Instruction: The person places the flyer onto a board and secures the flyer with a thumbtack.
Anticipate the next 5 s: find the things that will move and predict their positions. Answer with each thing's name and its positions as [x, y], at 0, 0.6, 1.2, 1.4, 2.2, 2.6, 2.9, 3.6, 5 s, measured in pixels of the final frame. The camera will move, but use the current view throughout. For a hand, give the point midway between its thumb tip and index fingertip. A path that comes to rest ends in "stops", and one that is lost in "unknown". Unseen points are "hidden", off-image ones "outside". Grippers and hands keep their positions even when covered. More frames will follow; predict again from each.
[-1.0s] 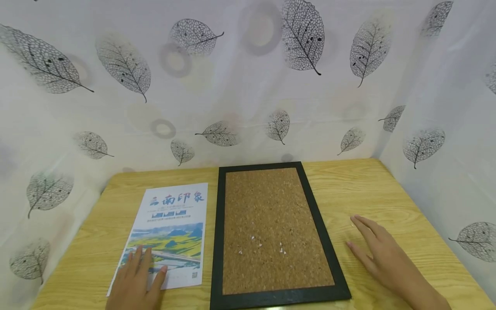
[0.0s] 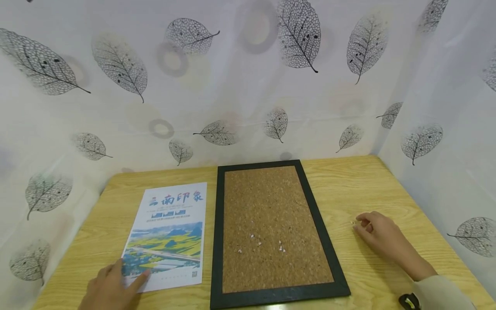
printed landscape flyer: [165, 232] [165, 232] [165, 233] [165, 232] [165, 232] [166, 233] [164, 233] [161, 229] [179, 218]
left hand: [133, 275] [131, 274] [131, 270] [131, 269] [128, 271] [124, 272] [119, 275] [114, 269] [134, 251]

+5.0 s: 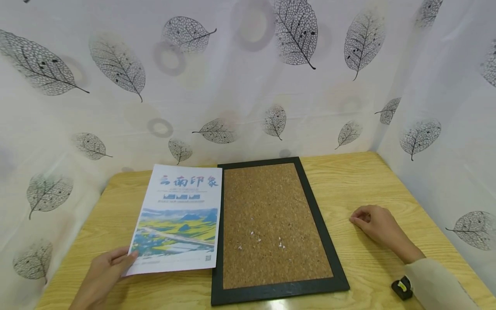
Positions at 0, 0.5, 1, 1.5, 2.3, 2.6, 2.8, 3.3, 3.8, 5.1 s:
printed landscape flyer: [179, 216] [197, 214] [215, 211] [229, 208] [241, 205] [246, 205] [251, 204] [260, 205] [264, 209] [267, 216]
left hand: [135, 249] [152, 244] [171, 236] [189, 230] [206, 228] [212, 228] [217, 228] [228, 229] [234, 233] [239, 251]

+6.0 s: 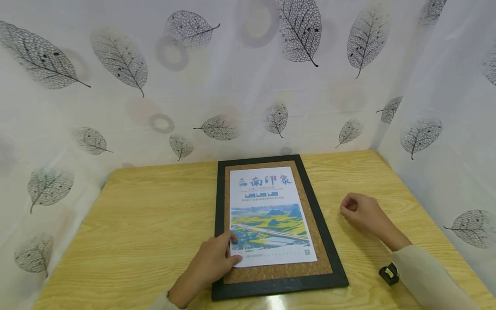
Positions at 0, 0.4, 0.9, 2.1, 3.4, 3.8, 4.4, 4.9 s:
small thumbtack: hidden [330, 201] [319, 198] [284, 185] [270, 179] [266, 177] [264, 176] [264, 173]
right hand: [342, 209] [330, 204] [318, 200] [284, 187] [270, 181] [267, 177] [264, 175] [264, 172]

